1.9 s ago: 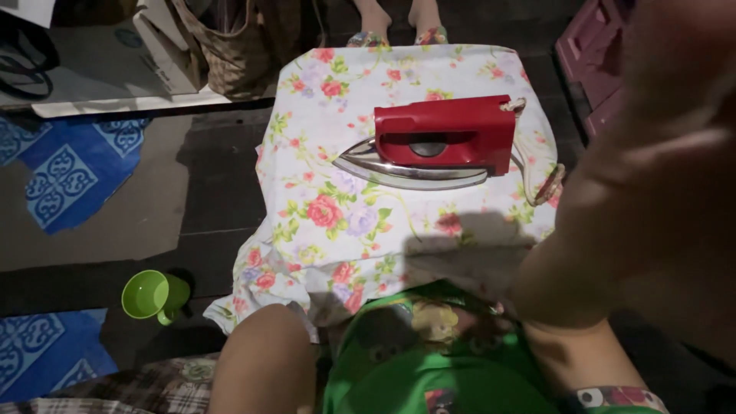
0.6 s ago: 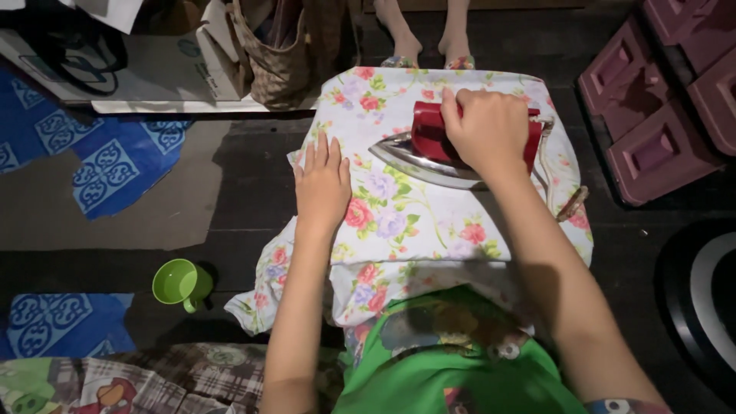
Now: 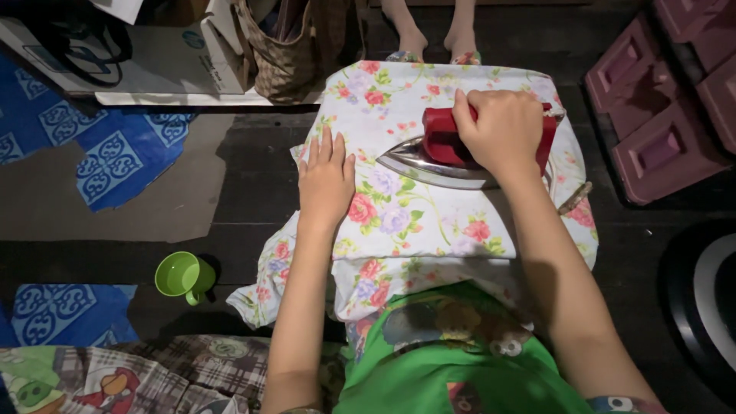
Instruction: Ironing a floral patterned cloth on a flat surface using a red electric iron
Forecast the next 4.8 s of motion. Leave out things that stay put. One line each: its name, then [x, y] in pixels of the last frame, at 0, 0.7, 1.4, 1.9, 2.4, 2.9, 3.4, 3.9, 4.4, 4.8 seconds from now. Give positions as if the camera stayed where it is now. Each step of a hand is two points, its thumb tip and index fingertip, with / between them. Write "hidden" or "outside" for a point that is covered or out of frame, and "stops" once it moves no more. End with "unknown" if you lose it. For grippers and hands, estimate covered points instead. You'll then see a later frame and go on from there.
red electric iron: [470, 149] [473, 149] [476, 168] [480, 168] [473, 132] [473, 116] [475, 145] [486, 178] [487, 179] [484, 148]
right hand: [455, 96]/[477, 123] [462, 94]/[477, 121] [459, 118]/[479, 142] [472, 115]/[488, 145] [474, 71]/[481, 102] [470, 56]/[476, 79] [468, 89]/[482, 121] [478, 126]/[496, 157] [482, 127]/[496, 158] [481, 91]/[491, 120]

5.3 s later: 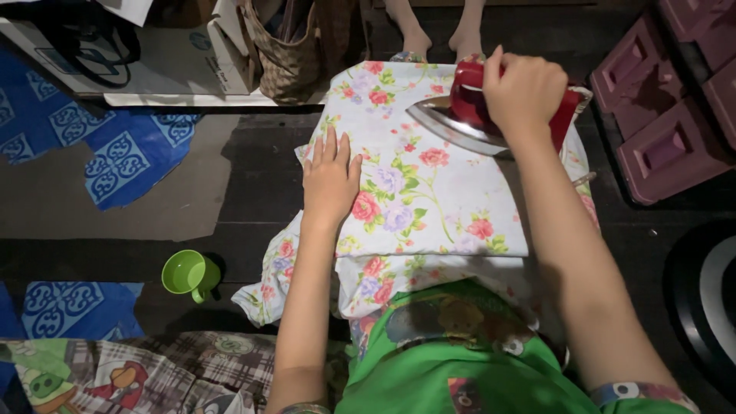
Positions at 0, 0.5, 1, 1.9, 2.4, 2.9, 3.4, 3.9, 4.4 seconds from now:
red electric iron: [497, 112] [525, 98] [522, 125] [447, 118] [468, 92] [526, 92] [526, 127] [508, 163] [502, 172]
right hand: [500, 50]/[505, 76] [537, 34]/[540, 56] [526, 65]/[528, 89] [444, 61]/[454, 90] [471, 31]/[482, 54] [537, 28]/[542, 49] [535, 68]/[539, 96] [502, 108]/[517, 139] [491, 122]/[511, 147]

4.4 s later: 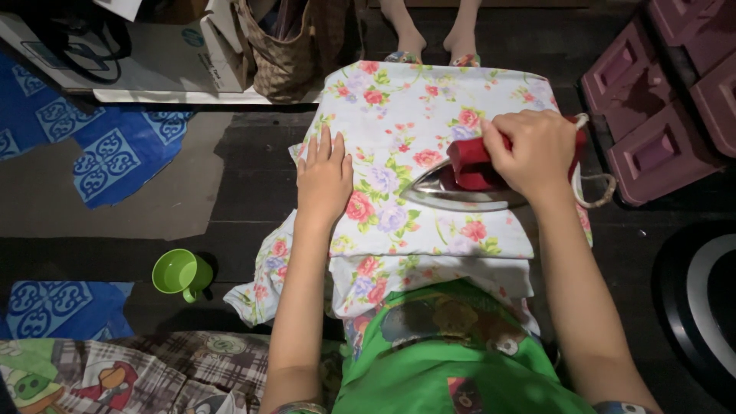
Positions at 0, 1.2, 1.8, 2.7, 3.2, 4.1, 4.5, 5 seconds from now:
red electric iron: [496, 171] [446, 112] [445, 110] [447, 110] [447, 123] [472, 178] [478, 189] [477, 184]
right hand: [484, 121]/[504, 146] [446, 56]/[455, 83] [434, 54]/[452, 85] [447, 52]/[454, 84] [438, 66]/[452, 99] [462, 129]/[479, 156] [471, 142]/[485, 170] [472, 131]/[486, 162]

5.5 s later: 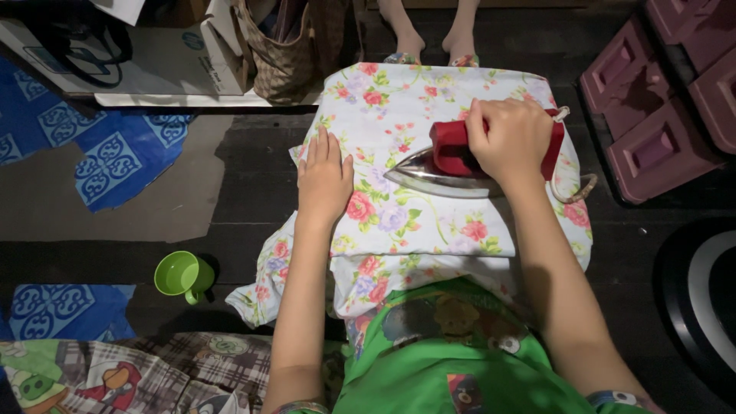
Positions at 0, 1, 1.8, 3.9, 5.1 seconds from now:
red electric iron: [477, 158] [477, 118] [478, 123] [493, 183] [496, 148]
right hand: [475, 102]/[486, 133] [480, 60]/[483, 85] [478, 66]/[486, 97] [492, 130]/[504, 162] [495, 91]/[506, 123]

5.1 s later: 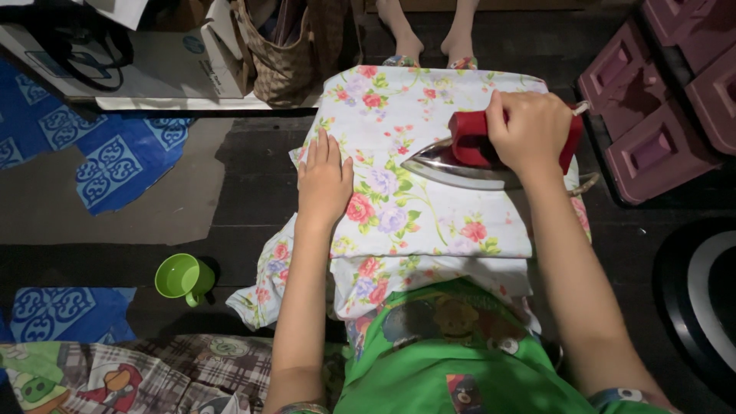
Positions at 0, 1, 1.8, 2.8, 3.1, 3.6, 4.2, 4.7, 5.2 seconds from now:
red electric iron: [495, 149] [501, 118] [504, 127] [515, 179] [516, 186] [514, 198] [513, 197] [510, 170] [509, 147]
right hand: [494, 94]/[504, 125] [507, 57]/[512, 92] [510, 71]/[515, 104] [516, 124]/[527, 157] [519, 131]/[525, 162] [512, 150]/[527, 179] [518, 145]/[522, 173] [511, 114]/[523, 146] [512, 90]/[520, 123]

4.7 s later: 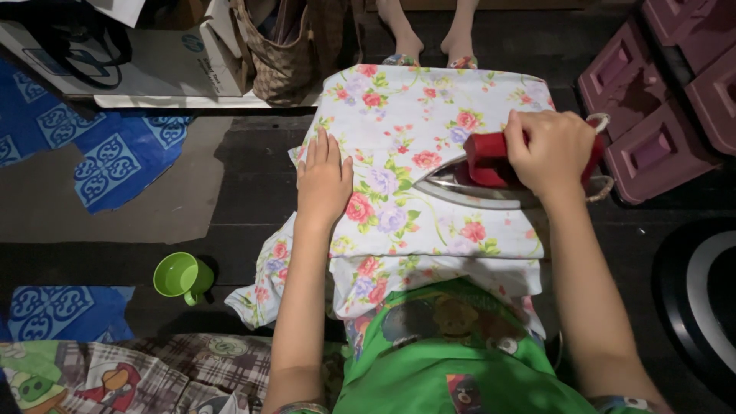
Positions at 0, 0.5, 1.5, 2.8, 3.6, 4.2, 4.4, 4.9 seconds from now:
red electric iron: [511, 169] [510, 146] [513, 112] [519, 94] [518, 105] [518, 129] [518, 134] [522, 154]
right hand: [512, 113]/[523, 145] [513, 88]/[521, 122] [524, 51]/[525, 81] [533, 30]/[536, 52] [525, 45]/[530, 74] [526, 70]/[531, 103] [527, 76]/[531, 113] [530, 97]/[533, 123]

